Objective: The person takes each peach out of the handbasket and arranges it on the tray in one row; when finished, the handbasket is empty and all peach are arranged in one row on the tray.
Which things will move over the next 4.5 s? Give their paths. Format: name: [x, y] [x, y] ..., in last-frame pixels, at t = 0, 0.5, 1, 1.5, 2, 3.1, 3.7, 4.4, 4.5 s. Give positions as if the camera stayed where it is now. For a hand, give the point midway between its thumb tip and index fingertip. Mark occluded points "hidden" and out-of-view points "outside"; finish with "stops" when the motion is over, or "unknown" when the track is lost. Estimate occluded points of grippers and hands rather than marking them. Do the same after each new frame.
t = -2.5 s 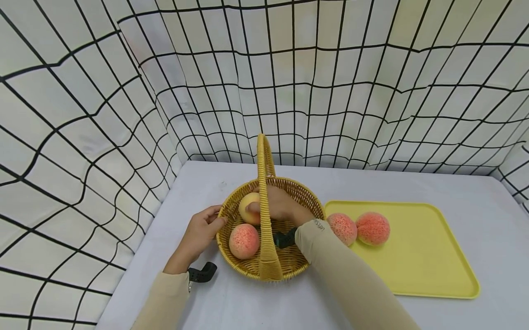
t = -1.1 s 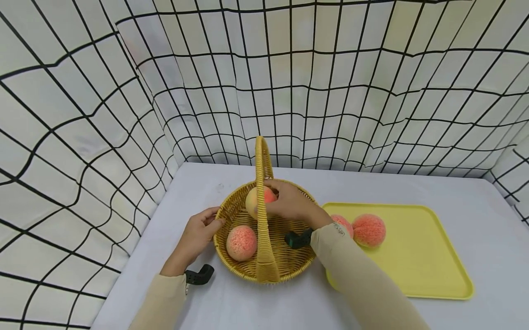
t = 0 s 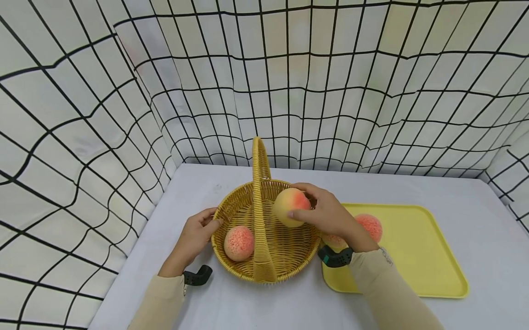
yellow peach with red blush: [292, 207] [311, 205] [344, 206] [370, 208] [387, 211] [400, 219] [400, 224] stops
right hand: [279, 199] [299, 197] [333, 196] [359, 198] [376, 201] [390, 209] [388, 214] stops

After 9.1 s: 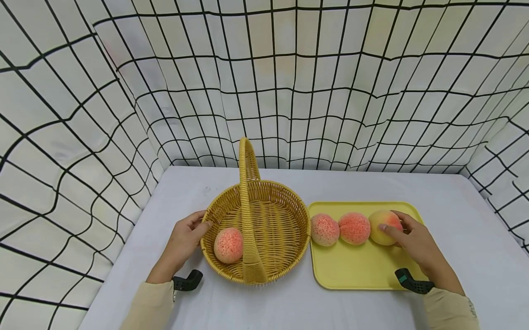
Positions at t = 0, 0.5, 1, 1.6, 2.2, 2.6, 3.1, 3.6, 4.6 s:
right hand: [372, 218] [372, 218] [373, 218] [373, 217] [375, 213] [374, 196] [315, 187] [245, 206] [217, 234]

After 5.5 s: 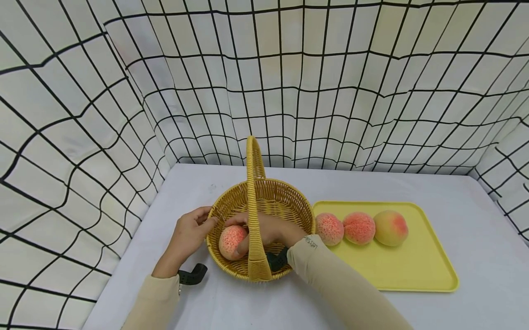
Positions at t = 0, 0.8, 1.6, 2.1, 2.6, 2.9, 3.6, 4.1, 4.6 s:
speckled pink peach: [234, 242] [237, 235] [267, 216] [287, 213] [309, 208] [328, 205] [373, 201] [396, 203] [414, 204]
right hand: [219, 240] [223, 234] [251, 214] [272, 208] [297, 202] [317, 198] [362, 192] [387, 195] [404, 196]

